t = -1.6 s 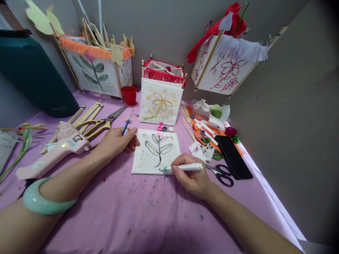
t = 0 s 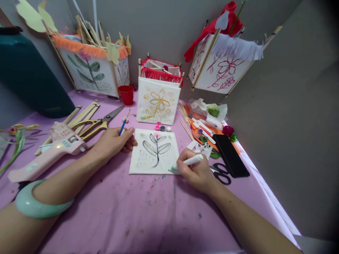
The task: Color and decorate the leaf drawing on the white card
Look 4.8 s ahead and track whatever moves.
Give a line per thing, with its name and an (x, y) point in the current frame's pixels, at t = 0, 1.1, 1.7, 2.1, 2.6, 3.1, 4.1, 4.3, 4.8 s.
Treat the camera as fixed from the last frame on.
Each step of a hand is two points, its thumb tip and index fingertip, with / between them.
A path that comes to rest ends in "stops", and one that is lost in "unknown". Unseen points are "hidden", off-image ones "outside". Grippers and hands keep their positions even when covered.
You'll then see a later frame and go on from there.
white marker with green tip: (188, 162) (180, 165) (182, 163) (181, 161) (178, 159) (180, 160) (185, 160) (192, 158) (187, 158)
right hand: (180, 162)/(182, 168) (173, 164)/(173, 168) (172, 164)/(172, 167) (173, 161)/(172, 163) (172, 159)/(172, 162) (172, 158)/(173, 162) (179, 160)/(181, 164) (183, 159)/(186, 164) (179, 159)/(181, 164)

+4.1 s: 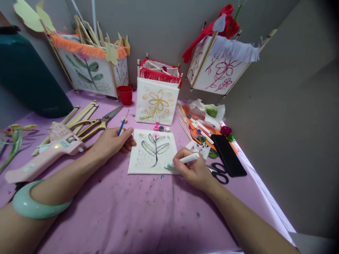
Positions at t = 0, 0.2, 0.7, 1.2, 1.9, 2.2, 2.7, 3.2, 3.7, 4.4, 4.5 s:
white marker with green tip: (184, 160) (191, 158) (185, 158) (195, 153) (194, 153) (196, 149) (195, 142) (201, 142) (203, 140) (188, 146) (188, 148)
thin blue paintbrush: (123, 123) (123, 124) (123, 124) (123, 123) (123, 124) (120, 121) (115, 123) (116, 125) (117, 120) (121, 122) (123, 123)
left hand: (137, 129)/(134, 140) (137, 129)/(135, 140) (137, 129)/(135, 140) (137, 129)/(134, 140) (136, 129)/(134, 140) (134, 126)/(132, 137) (131, 130)/(130, 138) (134, 127)/(133, 131) (135, 126)/(133, 131) (136, 131)/(139, 132) (137, 132)/(139, 134)
right hand: (178, 159)/(179, 164) (181, 159)/(184, 164) (178, 159)/(179, 164) (186, 153)/(190, 159) (187, 152)/(189, 158) (190, 145)/(190, 150) (192, 139)/(187, 138) (199, 140)/(192, 138) (198, 139)/(195, 132) (181, 145)/(181, 139) (180, 145)/(180, 140)

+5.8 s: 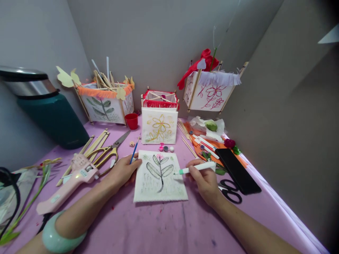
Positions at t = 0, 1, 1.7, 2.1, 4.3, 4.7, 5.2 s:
white marker with green tip: (196, 168) (190, 178) (196, 165) (153, 167) hidden (132, 151) (133, 153)
thin blue paintbrush: (135, 150) (134, 150) (133, 148) (131, 166) (190, 143) stops
left hand: (144, 159)/(144, 155) (144, 158)/(139, 151) (138, 153)/(138, 154) (145, 158)/(155, 164) unknown
right hand: (190, 166)/(188, 169) (185, 175)/(186, 181) (193, 165)/(189, 166) (148, 173)/(146, 153) (182, 144)/(180, 148) (182, 144)/(179, 146) (179, 145)/(179, 147)

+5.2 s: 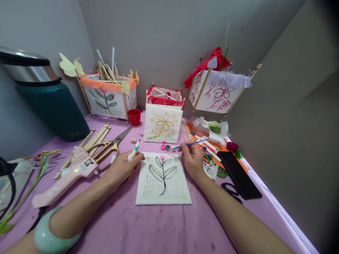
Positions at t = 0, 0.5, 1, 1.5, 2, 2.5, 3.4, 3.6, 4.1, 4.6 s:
thin blue paintbrush: (191, 144) (188, 144) (183, 145) (180, 144) (187, 151) (184, 152) (185, 153) (186, 153) (188, 157) (186, 158)
right hand: (183, 145)/(182, 147) (185, 144)/(183, 143) (177, 147)/(175, 147) (175, 145)/(172, 147) (183, 151)/(181, 156) (178, 153)/(177, 159) (179, 153)/(177, 157) (181, 153)/(179, 157) (181, 159)/(179, 164) (177, 161)/(176, 166)

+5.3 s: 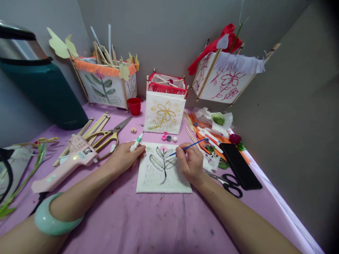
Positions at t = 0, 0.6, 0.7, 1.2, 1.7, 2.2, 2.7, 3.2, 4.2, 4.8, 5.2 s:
thin blue paintbrush: (187, 147) (187, 149) (187, 149) (186, 149) (184, 149) (189, 134) (179, 128) (190, 150) (184, 150) stops
right hand: (179, 149)/(177, 154) (180, 151)/(177, 157) (179, 151)/(177, 156) (178, 152)/(177, 156) (177, 152)/(176, 156) (181, 136)/(179, 140) (174, 130)/(172, 134) (180, 150)/(179, 157) (176, 153)/(177, 160) stops

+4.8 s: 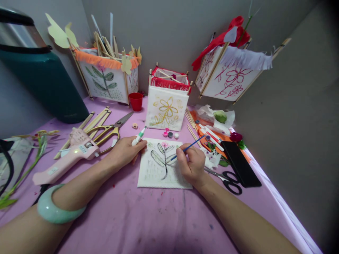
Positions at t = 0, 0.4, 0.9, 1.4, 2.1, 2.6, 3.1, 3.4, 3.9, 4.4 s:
thin blue paintbrush: (187, 147) (188, 148) (187, 149) (185, 150) (184, 152) (182, 154) (180, 156) (181, 158) (182, 154) (188, 148)
right hand: (179, 151)/(179, 157) (180, 151)/(180, 157) (178, 152)/(179, 158) (178, 153)/(179, 160) (178, 154)/(180, 164) (176, 156)/(180, 167) (173, 161)/(177, 171) (172, 162)/(174, 172) (176, 157)/(178, 166) (179, 152)/(180, 159)

